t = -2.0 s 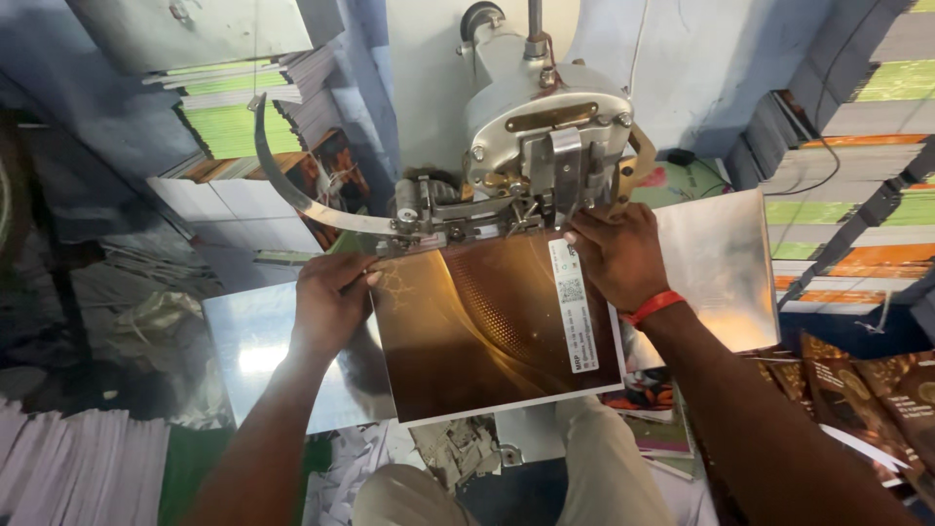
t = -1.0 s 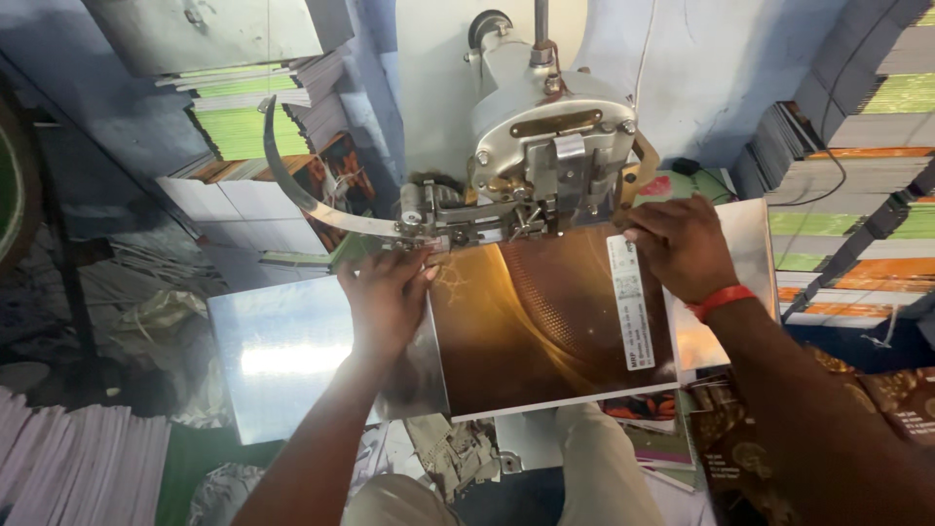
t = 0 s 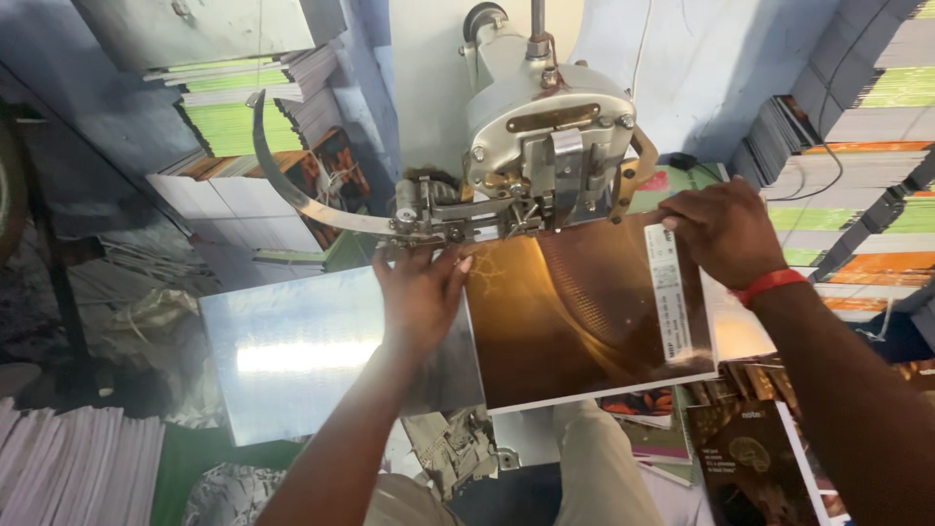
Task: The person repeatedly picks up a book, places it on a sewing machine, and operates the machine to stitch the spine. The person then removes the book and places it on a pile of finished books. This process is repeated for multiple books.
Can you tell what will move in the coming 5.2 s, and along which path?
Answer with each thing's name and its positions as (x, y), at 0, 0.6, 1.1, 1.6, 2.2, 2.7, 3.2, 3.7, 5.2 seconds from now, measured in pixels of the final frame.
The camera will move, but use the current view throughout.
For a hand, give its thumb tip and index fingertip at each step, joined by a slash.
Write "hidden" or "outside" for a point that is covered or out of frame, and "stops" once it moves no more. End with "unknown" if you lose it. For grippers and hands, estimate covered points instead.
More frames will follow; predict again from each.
brown glossy-cover notebook: (589, 310) (631, 305) (634, 306) (634, 302) (799, 246) hidden hidden hidden hidden
left hand: (463, 265)/(458, 245) (509, 258)/(500, 234) (513, 260)/(502, 237) (521, 284)/(481, 227) (523, 292)/(478, 228) (524, 292)/(482, 228) (525, 288)/(482, 223) (520, 293)/(477, 230) outside
right hand: (666, 221)/(665, 213) (708, 211)/(702, 205) (713, 211)/(708, 204) (625, 257)/(616, 212) (813, 202)/(847, 186) (901, 346)/(920, 350) (870, 302)/(879, 297) (613, 216)/(621, 213) unknown

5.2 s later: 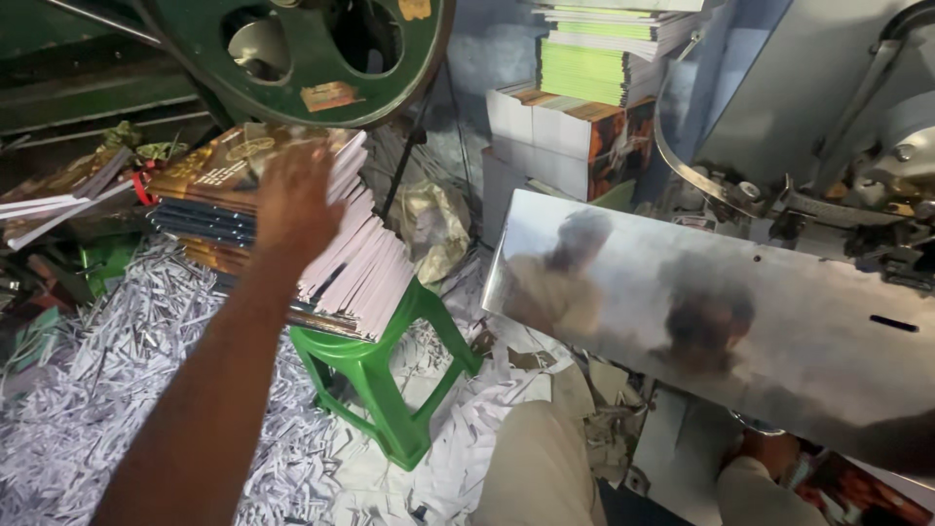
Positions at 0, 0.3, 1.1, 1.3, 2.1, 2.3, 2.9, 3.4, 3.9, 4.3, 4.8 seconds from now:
brown glossy-cover notebook: (248, 164) (262, 164) (265, 177) (280, 179) (594, 261) (646, 266) (725, 328) (763, 318) (767, 332) (762, 339) (722, 326)
left hand: (351, 202)/(338, 156) (317, 218)/(292, 176) (304, 197)/(302, 201) (320, 191)/(313, 196) (624, 337)/(639, 304) (674, 387)/(677, 344) (733, 301)/(737, 219) (739, 352)/(777, 296) (731, 332)/(753, 267) (654, 318)/(649, 288) (600, 298)/(584, 295)

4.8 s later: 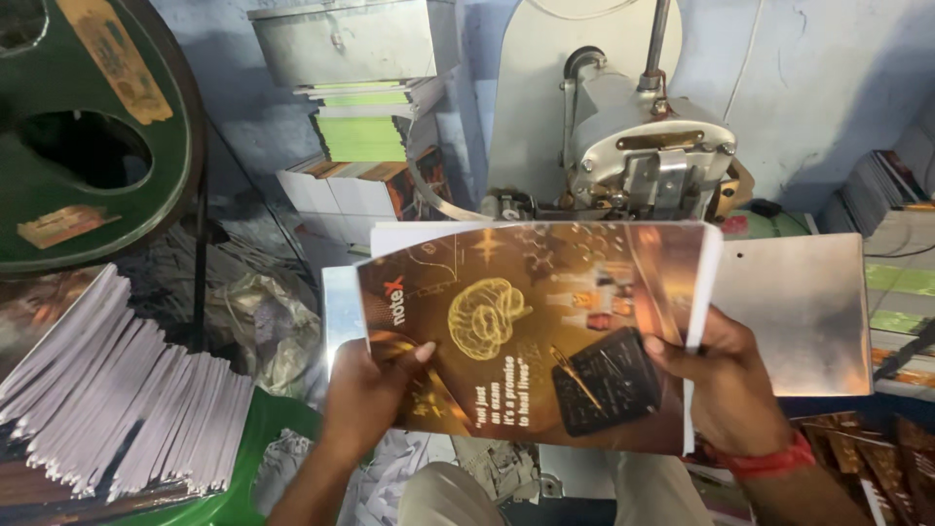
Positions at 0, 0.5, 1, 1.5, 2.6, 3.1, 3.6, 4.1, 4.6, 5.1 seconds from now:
brown glossy-cover notebook: (533, 333) (419, 306) (341, 329) (430, 322) (503, 330) (497, 325) (491, 329) (503, 324) (501, 327) (518, 324)
left hand: (429, 348)/(416, 350) (317, 342)/(303, 347) (247, 344)/(239, 353) (347, 280)/(336, 282) (404, 279)/(400, 255) (400, 263)/(400, 253) (397, 253)/(396, 244) (401, 254)/(403, 245) (404, 260)/(399, 245) (418, 262)/(414, 251)
right hand: (651, 347)/(639, 300) (564, 400)/(550, 319) (460, 342)/(470, 353) (510, 293)/(505, 299) (610, 263)/(614, 262) (480, 302)/(484, 249) (492, 308)/(498, 256) (555, 289)/(566, 252) (554, 287)/(562, 249) (574, 291)/(582, 258)

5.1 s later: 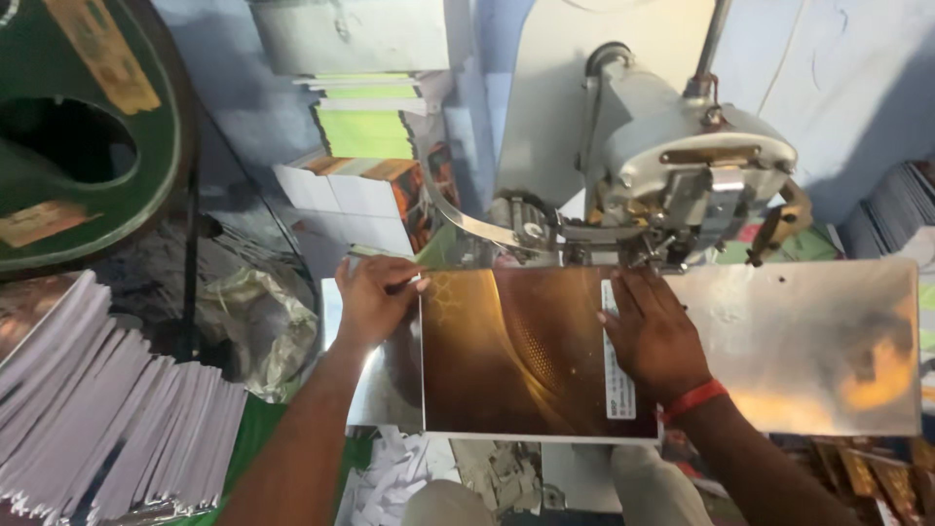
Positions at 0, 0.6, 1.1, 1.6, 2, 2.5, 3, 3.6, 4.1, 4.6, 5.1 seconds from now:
brown glossy-cover notebook: (539, 352) (592, 356) (593, 355) (594, 355) (594, 356) (639, 354) (670, 354) (673, 357) (719, 354) (740, 351) (743, 349)
left hand: (429, 279)/(425, 266) (475, 282)/(473, 267) (474, 286)/(474, 269) (477, 284)/(474, 270) (479, 287)/(477, 272) (519, 286)/(516, 271) (549, 284)/(548, 264) (553, 283)/(549, 265) (596, 285)/(590, 268) (613, 283)/(608, 265) (621, 284)/(612, 264)
right hand: (602, 317)/(612, 281) (694, 303)/(703, 273) (706, 287)/(703, 257) (710, 287)/(705, 259) (711, 288)/(706, 263) (759, 286)/(760, 278) (789, 284)/(784, 268) (797, 284)/(789, 263) (839, 279)/(834, 261) (745, 285)/(736, 264) (744, 286)/(746, 273)

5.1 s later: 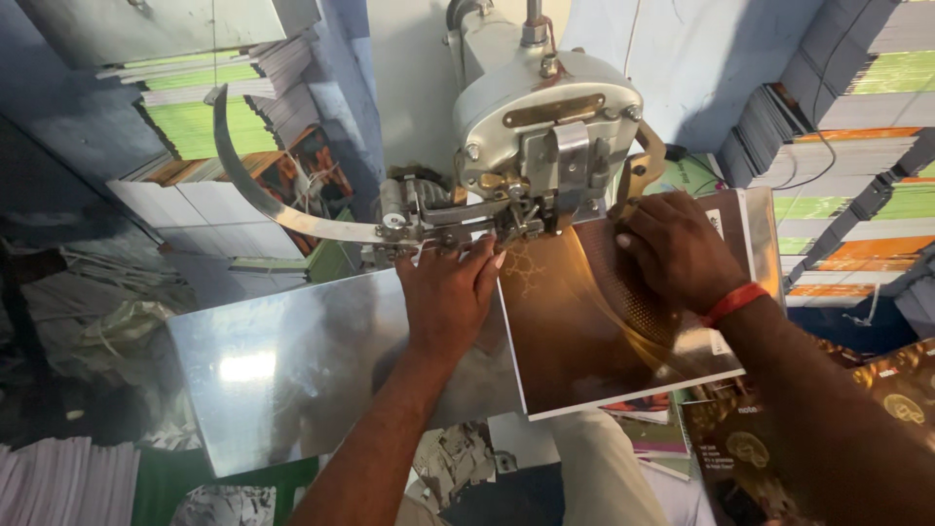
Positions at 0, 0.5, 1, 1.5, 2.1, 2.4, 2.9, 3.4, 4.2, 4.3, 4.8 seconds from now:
brown glossy-cover notebook: (630, 304) (720, 285) outside (833, 390) hidden hidden hidden hidden hidden hidden hidden
left hand: (502, 260)/(490, 239) (505, 272)/(492, 237) (508, 273)/(495, 239) (508, 270)/(494, 238) (505, 273)/(493, 237) (467, 293)/(455, 245) (310, 301)/(284, 293) (301, 294)/(282, 296) (302, 297)/(282, 297) (301, 298)/(281, 299) outside
right hand: (623, 240)/(624, 226) (755, 204)/(764, 195) (886, 237)/(904, 234) (855, 243)/(873, 246) (625, 217)/(630, 218) (619, 221)/(627, 220) (620, 214)/(631, 217) (621, 219)/(629, 223) (620, 219)/(630, 213) (618, 220)/(630, 214) (618, 209)/(636, 219)

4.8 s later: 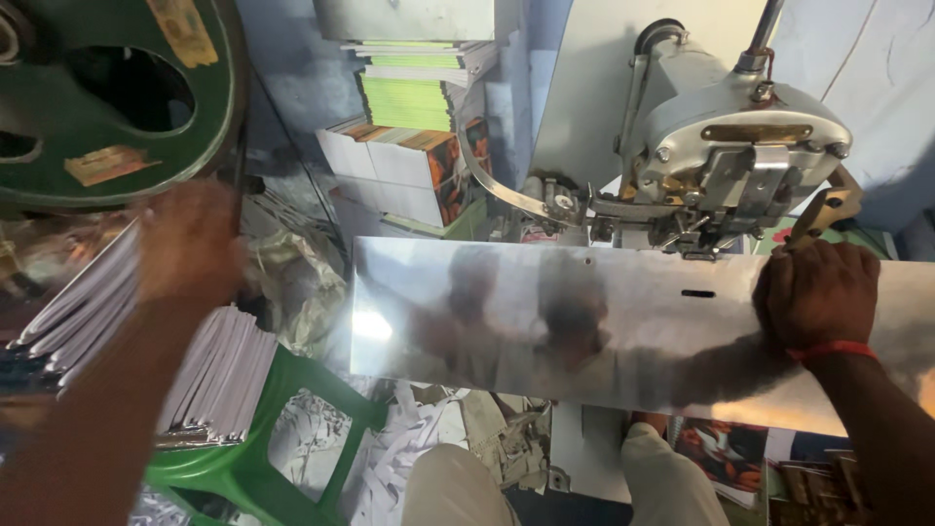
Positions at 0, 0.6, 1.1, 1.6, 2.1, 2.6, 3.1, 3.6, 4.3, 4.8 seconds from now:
brown glossy-cover notebook: (58, 263) (96, 254) (120, 249) (125, 261) (391, 284) (433, 322) (472, 344) (492, 348) (429, 344) (309, 293)
right hand: (776, 248)/(792, 263) (778, 259)/(789, 263) (782, 259)/(790, 263) (528, 338)/(524, 316) (437, 249)/(421, 254) (497, 315)/(495, 292) (561, 342)/(553, 317) (589, 349)/(581, 324) (537, 336)/(535, 289) (431, 363)/(448, 353)

